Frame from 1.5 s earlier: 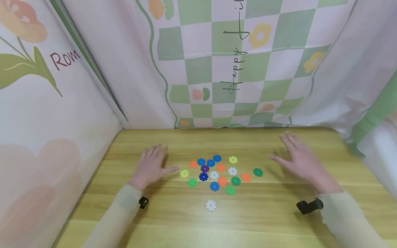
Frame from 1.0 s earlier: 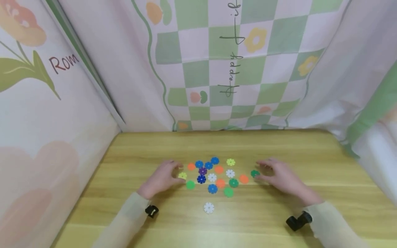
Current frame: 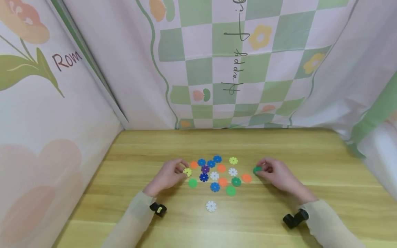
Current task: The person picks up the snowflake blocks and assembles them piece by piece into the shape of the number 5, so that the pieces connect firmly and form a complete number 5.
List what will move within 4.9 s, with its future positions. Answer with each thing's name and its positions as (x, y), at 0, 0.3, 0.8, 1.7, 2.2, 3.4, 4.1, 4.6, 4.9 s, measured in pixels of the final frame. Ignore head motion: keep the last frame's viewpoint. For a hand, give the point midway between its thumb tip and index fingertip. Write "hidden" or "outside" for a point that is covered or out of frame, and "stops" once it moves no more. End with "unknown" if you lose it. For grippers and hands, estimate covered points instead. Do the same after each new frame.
yellow snowflake block: (187, 172) (194, 167) (208, 164) (220, 166) (222, 168) (223, 170) (229, 169) stops
dark green snowflake block: (257, 169) (255, 165) (246, 163) (231, 166) (230, 167) (231, 171) (237, 170) stops
light green snowflake block: (193, 183) (193, 183) (193, 183) hidden hidden hidden (193, 182) (197, 180) (206, 175)
left hand: (196, 172) (200, 168) (214, 166) (226, 169) (227, 171) (230, 172) (204, 179) (206, 180) (214, 175)
right hand: (264, 169) (262, 165) (254, 161) (241, 162) (240, 164) (235, 171) (242, 171) stops

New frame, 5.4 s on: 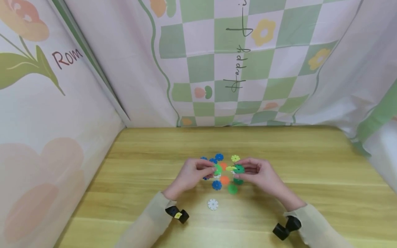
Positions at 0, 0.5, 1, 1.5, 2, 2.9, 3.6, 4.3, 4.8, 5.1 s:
light green snowflake block: (218, 169) (221, 170) (221, 170) (223, 172) (223, 173) (221, 170) (222, 172) (226, 169) stops
left hand: (224, 169) (227, 169) (226, 169) (228, 171) (228, 171) (227, 168) (228, 170) (213, 160) (205, 163) (206, 164)

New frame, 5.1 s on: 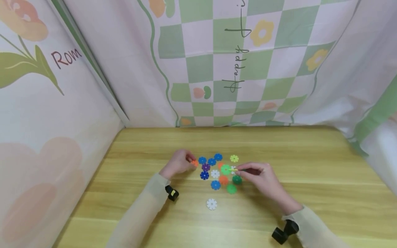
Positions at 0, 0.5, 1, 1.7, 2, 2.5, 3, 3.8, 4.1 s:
orange snowflake block: (195, 163) (194, 165) (199, 166) (211, 169) (213, 171) (215, 173) (218, 174) stops
left hand: (205, 164) (205, 166) (208, 167) (219, 172) (221, 173) (223, 174) (226, 175) (226, 180) (226, 177)
right hand: (245, 172) (246, 172) (245, 172) (245, 172) (244, 173) (241, 173) (237, 175) stops

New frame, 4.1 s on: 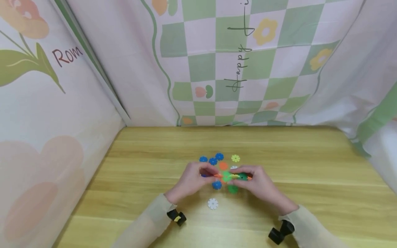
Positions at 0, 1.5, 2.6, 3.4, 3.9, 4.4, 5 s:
yellow snowflake block: (234, 176) (245, 171) (241, 175) (242, 174) (242, 176) (242, 177) (241, 185)
dark green snowflake block: (243, 177) (253, 172) (249, 175) (250, 174) (250, 177) (248, 177) (246, 189)
light green snowflake block: (227, 176) (237, 171) (233, 175) (233, 174) (234, 175) (234, 175) (233, 179)
orange snowflake block: (218, 176) (228, 169) (225, 173) stops
blue snowflake block: (203, 160) (209, 166) (217, 173) (219, 174) (220, 172) stops
left hand: (227, 177) (216, 164) (225, 172) (226, 172) (228, 169) (228, 167) (231, 166)
right hand: (238, 177) (247, 172) (244, 176) (244, 175) (244, 176) (241, 175) (240, 177)

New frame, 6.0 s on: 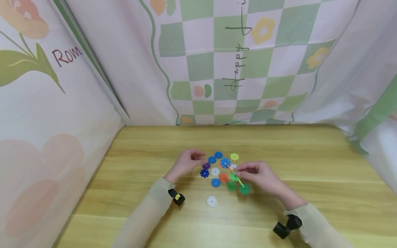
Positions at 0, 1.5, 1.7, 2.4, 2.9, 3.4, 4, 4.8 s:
yellow snowflake block: (241, 183) (242, 182) (242, 180) (238, 182) (234, 185) (230, 189) (235, 192) (233, 193)
dark green snowflake block: (245, 189) (246, 188) (245, 187) (242, 188) (237, 192) (230, 197) (236, 199) (233, 200)
light green snowflake block: (234, 177) (236, 176) (236, 175) (232, 176) (231, 177) (230, 182) stops
purple snowflake block: (207, 166) (211, 164) (213, 163) (217, 164) (218, 164) (221, 165) (222, 168) (220, 169)
left hand: (214, 158) (219, 165) (220, 166) (225, 167) (226, 166) (229, 168) (230, 170) (229, 171)
right hand: (244, 174) (246, 172) (246, 171) (242, 173) (240, 169) stops

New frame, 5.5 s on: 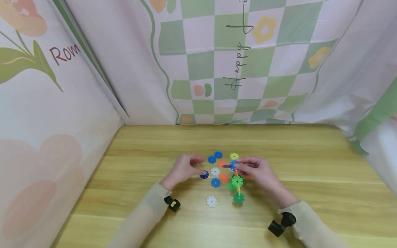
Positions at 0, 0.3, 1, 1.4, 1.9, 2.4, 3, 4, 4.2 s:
navy blue snowflake block: (204, 175) (204, 174) (204, 173) (207, 169) (214, 165) (218, 167) (218, 169) (220, 167) (221, 167)
left hand: (214, 166) (214, 173) (214, 174) (216, 168) (221, 165) (224, 166) (225, 167) (226, 165) (227, 165)

